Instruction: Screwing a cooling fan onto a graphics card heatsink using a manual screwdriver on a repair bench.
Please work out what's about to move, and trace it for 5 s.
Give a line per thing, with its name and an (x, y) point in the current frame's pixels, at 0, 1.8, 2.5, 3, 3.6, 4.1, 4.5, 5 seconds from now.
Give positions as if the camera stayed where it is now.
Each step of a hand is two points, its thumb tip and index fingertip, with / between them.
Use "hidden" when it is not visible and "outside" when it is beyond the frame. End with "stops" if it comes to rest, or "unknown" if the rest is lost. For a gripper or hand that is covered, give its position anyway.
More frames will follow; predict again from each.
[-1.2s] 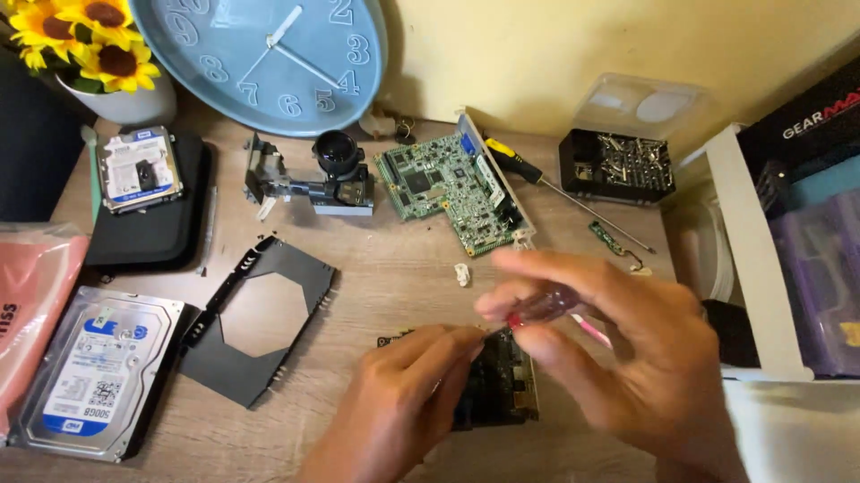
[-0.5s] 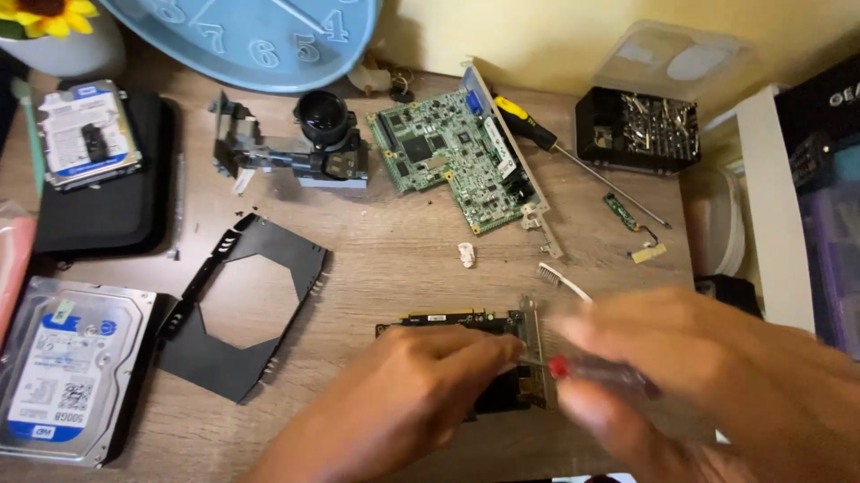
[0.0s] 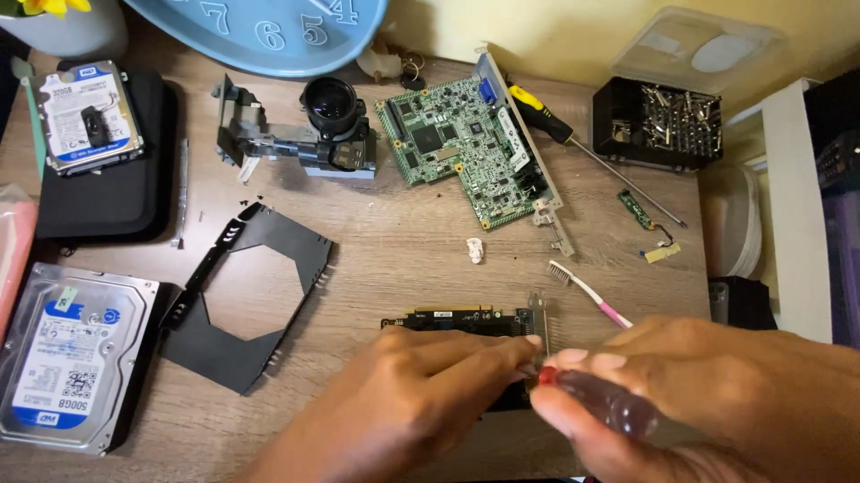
screwdriver with clear red handle: (551, 377) hidden hidden (699, 454) (535, 416) (532, 417) (531, 440) (523, 443)
left hand: (507, 385)/(536, 344) (495, 399)/(493, 305) (443, 421)/(466, 307) (439, 426)/(459, 304) (472, 409)/(472, 319) (470, 412)/(463, 313) (477, 411)/(453, 319) (461, 420)/(440, 314)

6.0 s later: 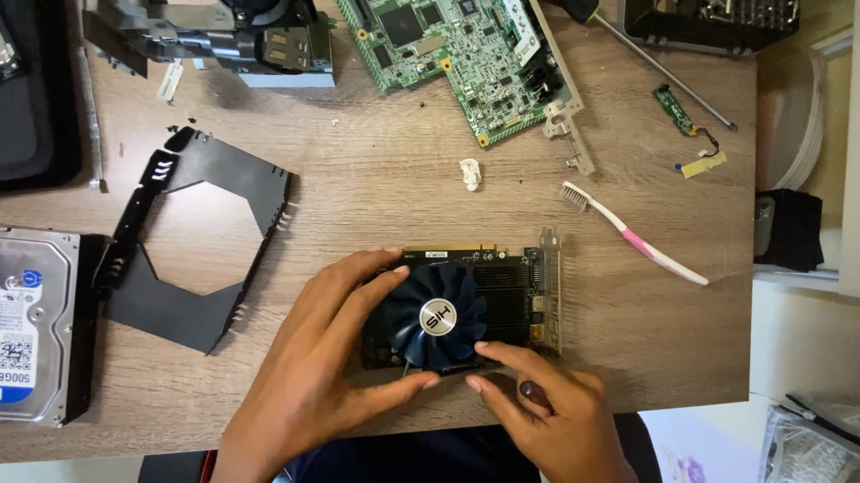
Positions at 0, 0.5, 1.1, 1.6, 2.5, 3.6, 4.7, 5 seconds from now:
blue HIS cooling fan: (438, 317) (434, 313) (434, 317) (442, 318) (451, 323) stops
left hand: (436, 377)/(406, 272) (403, 343)/(394, 280) (398, 333)/(392, 286) (407, 344)/(402, 323) (438, 376)/(424, 357) (461, 385)/(446, 366) (437, 379)/(400, 322) (428, 377)/(398, 324)
right hand: (474, 383)/(478, 351) (474, 378)/(485, 335) (476, 376)/(485, 335) (474, 376)/(485, 344) (478, 381)/(496, 339) (477, 379)/(486, 364) (470, 381)/(484, 360) (465, 383)/(478, 365)

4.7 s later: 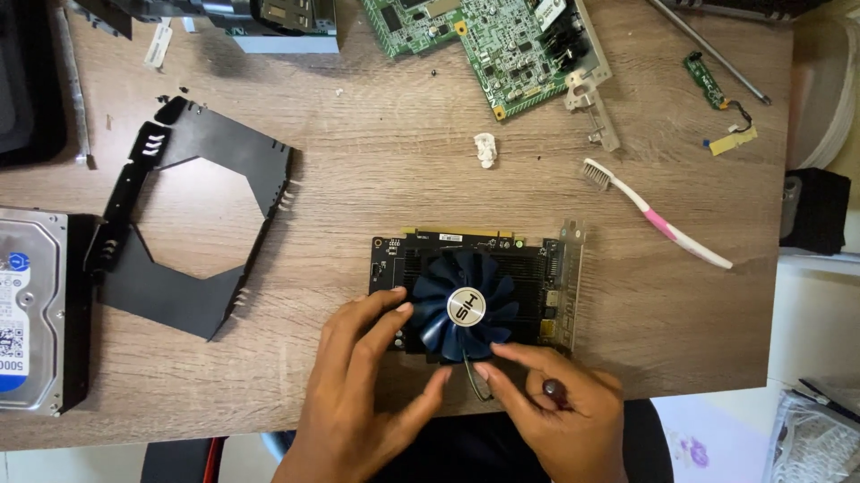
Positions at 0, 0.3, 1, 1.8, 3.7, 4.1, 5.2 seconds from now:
screwdriver with clear red handle: (555, 392) (547, 394) (551, 394) (561, 383) hidden hidden (776, 3)
left hand: (447, 366)/(408, 307) (437, 364)/(406, 308) (438, 364)/(411, 306) (447, 361)/(409, 305) (456, 358)/(415, 285) (443, 361)/(410, 288) (457, 401)/(398, 307)
right hand: (481, 368)/(496, 346) (475, 369)/(490, 351) (479, 369)/(493, 349) (493, 364)/(514, 332) unknown

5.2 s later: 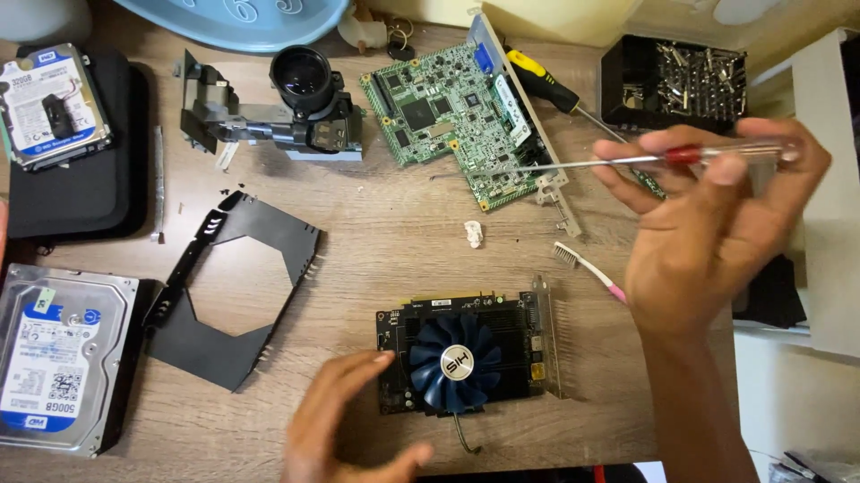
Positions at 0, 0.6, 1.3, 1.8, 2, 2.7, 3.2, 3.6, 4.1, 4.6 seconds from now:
screwdriver with clear red handle: (632, 160) (582, 196) (601, 204) (594, 205) (590, 205) (581, 208) (580, 213) (584, 216) (594, 218) (598, 212)
tiny dark screw: hidden hidden (436, 250) (428, 252) (425, 255) (413, 264) (414, 264) (416, 267) (423, 273) (417, 267)
left hand: (436, 443)/(390, 359) (384, 250)/(396, 220) (394, 266)/(397, 238) (408, 271)/(408, 237) (410, 276)/(418, 241) (413, 276)/(417, 266) (413, 276)/(415, 263) (413, 278)/(416, 267) (416, 282)/(422, 271) (429, 320)/(404, 246)
right hand: (721, 153)/(742, 132) (719, 174)/(706, 155) (713, 179)/(713, 159) (727, 174)/(717, 154) (725, 172)/(710, 154) (706, 177)/(694, 161) (710, 184)/(700, 163) (702, 187)/(700, 165) (651, 196)/(687, 170) (672, 186)/(706, 162)

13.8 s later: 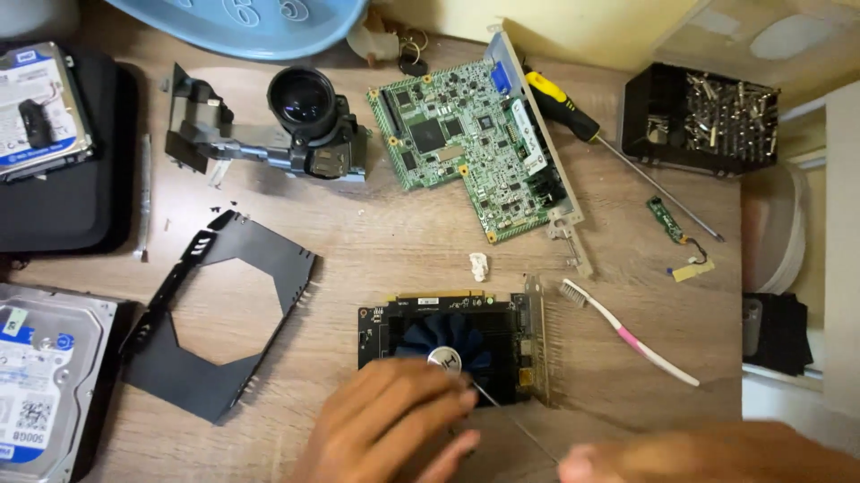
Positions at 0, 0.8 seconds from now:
left hand: (488, 438)/(477, 404) (504, 449)/(547, 416)

